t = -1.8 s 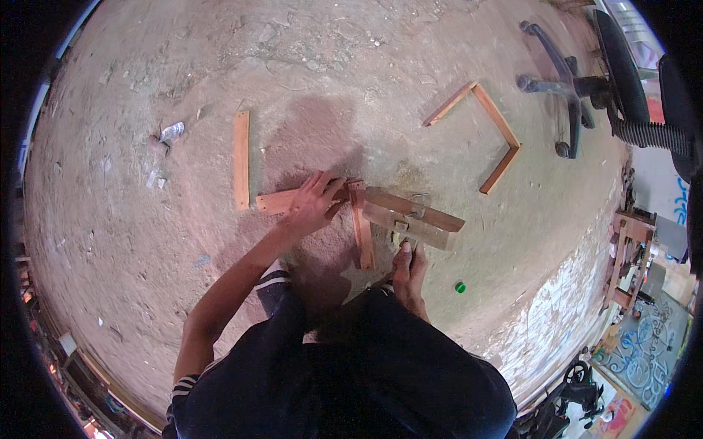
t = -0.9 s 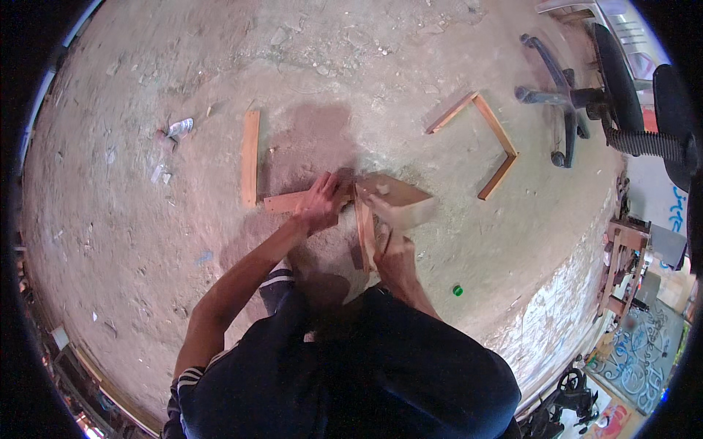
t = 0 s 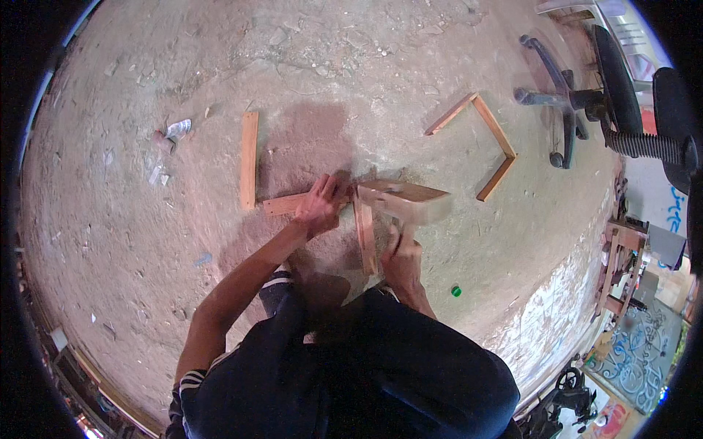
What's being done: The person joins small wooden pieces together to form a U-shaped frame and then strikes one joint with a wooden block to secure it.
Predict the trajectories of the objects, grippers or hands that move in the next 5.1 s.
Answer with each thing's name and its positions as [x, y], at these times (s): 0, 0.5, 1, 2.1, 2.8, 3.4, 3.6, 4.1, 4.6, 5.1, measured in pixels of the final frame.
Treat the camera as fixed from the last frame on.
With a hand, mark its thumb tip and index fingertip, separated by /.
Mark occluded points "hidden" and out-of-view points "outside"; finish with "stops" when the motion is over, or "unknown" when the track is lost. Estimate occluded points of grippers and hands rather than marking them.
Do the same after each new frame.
wooden mallet: [405, 203] [400, 207] [449, 191] stops
L-shaped wooden frame piece: [345, 195] [344, 195] [347, 194] [350, 165] stops
short wooden slat: [248, 160] [248, 160] [248, 160] [248, 160] [248, 160] [250, 161] [253, 160] [286, 210] [289, 210] [283, 216]
left hand: [335, 208]/[345, 186] [334, 215]/[342, 188] [343, 209]/[345, 181] [297, 180]/[303, 158] [303, 185]/[305, 159] [256, 144]/[241, 142] [261, 153]/[246, 148] [293, 196]/[276, 188] [292, 181]/[275, 156] [283, 186]/[269, 163]
right hand: [388, 235]/[392, 231] [387, 237]/[388, 241] [451, 220]/[462, 210] [364, 207]/[381, 186] [367, 209]/[380, 188] [369, 229]/[376, 211] [369, 232]/[373, 213] [362, 236]/[366, 218] [395, 233]/[399, 220] [391, 232]/[394, 220]

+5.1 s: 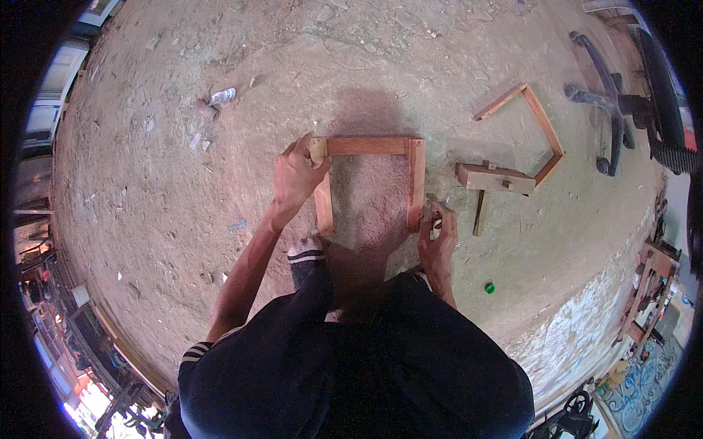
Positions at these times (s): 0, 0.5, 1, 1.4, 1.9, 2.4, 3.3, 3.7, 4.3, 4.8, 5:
short wooden slat: [322, 188] [321, 188] [322, 189] [323, 189] [323, 189] [324, 190] [318, 170] [321, 188] stops
left hand: [325, 158]/[312, 135] [317, 154]/[307, 136] [313, 153]/[314, 139] [315, 152]/[315, 137] [315, 150]/[317, 136] [307, 154]/[312, 129] [321, 184]/[304, 167] [332, 174]/[306, 163] [317, 173]/[300, 160] [337, 156]/[341, 135] [340, 157]/[343, 139]
right hand: [430, 216]/[435, 203] [427, 219]/[432, 205] [409, 225]/[415, 212] [405, 224]/[409, 211] [411, 223]/[414, 209] [417, 223]/[424, 212] stops

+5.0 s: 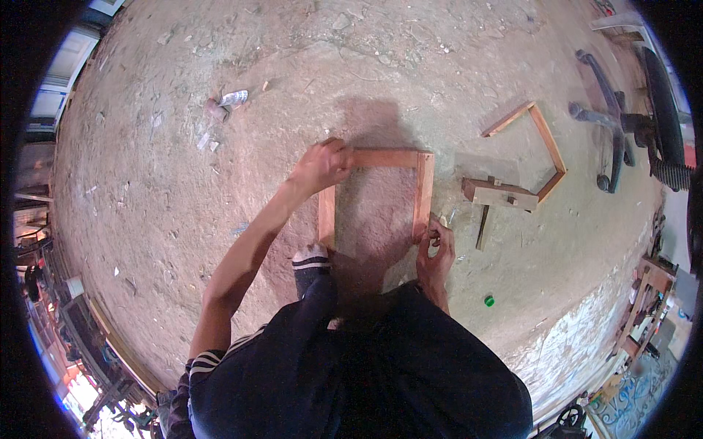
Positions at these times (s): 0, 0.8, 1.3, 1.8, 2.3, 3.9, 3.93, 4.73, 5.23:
short wooden slat: [326, 202] [327, 204] [338, 205] [342, 206] [349, 208] stops
left hand: [348, 167]/[352, 149] [325, 181]/[314, 170] [334, 196]/[327, 190] [348, 212]/[332, 203] [343, 201]/[337, 199] stops
right hand: [426, 233]/[432, 223] [413, 224]/[436, 203] [414, 230]/[446, 212] [419, 227]/[445, 213] [422, 223]/[441, 208] [413, 224]/[439, 208] stops

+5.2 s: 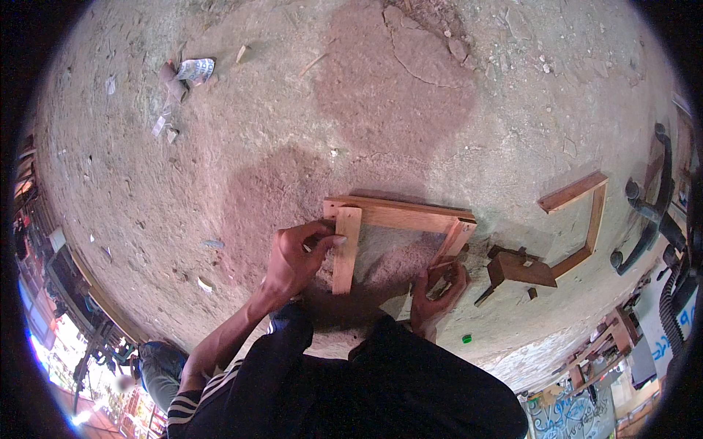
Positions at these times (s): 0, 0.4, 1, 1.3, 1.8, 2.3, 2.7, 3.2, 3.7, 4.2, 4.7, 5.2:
left hand: [334, 240]/[330, 236] [332, 240]/[329, 231] [337, 222]/[334, 211] [334, 217]/[334, 207] [332, 209]/[331, 200] [332, 209]/[329, 198] [332, 210]/[329, 198] [332, 212]/[326, 202] [304, 214]/[305, 208] [351, 276]/[348, 270] [357, 281]/[357, 278] [356, 282]/[356, 279]
right hand: [420, 271]/[457, 262] [438, 286]/[470, 279] [443, 302]/[476, 302] [443, 309]/[477, 311] [433, 295]/[461, 288] [422, 274]/[447, 262] [422, 273]/[448, 262] [420, 273]/[446, 261] [487, 294]/[503, 290] [460, 270]/[463, 267] [483, 267]/[489, 260] [464, 267]/[466, 264]

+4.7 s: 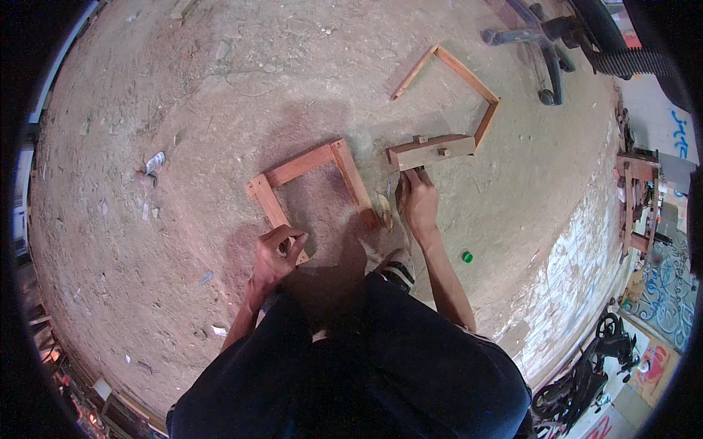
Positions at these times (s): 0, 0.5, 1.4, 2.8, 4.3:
left hand: [303, 238]/[301, 235] [304, 240]/[302, 237] [310, 238]/[310, 231] [269, 214]/[269, 212] [254, 187]/[253, 183]
right hand: [407, 178]/[407, 170] [396, 191]/[396, 189] [376, 205]/[377, 202] [431, 191]/[424, 191] [426, 179]/[439, 173]

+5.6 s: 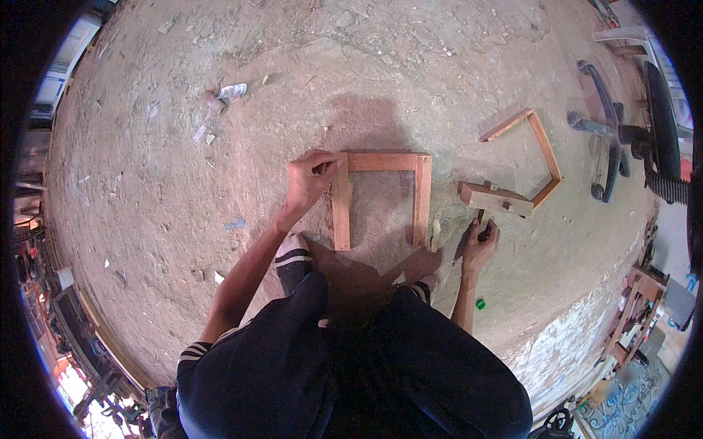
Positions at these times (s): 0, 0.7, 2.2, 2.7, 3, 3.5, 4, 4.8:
wooden mallet: [494, 201] [496, 198] [388, 155] [385, 163] [395, 159] [413, 162] [407, 164] [392, 173]
right hand: [477, 221]/[488, 221] [492, 219]/[497, 217] [374, 195]/[386, 169] [372, 202]/[382, 177] [380, 198]/[392, 173] [396, 195]/[410, 178] [391, 200]/[407, 174] [370, 208]/[378, 188]

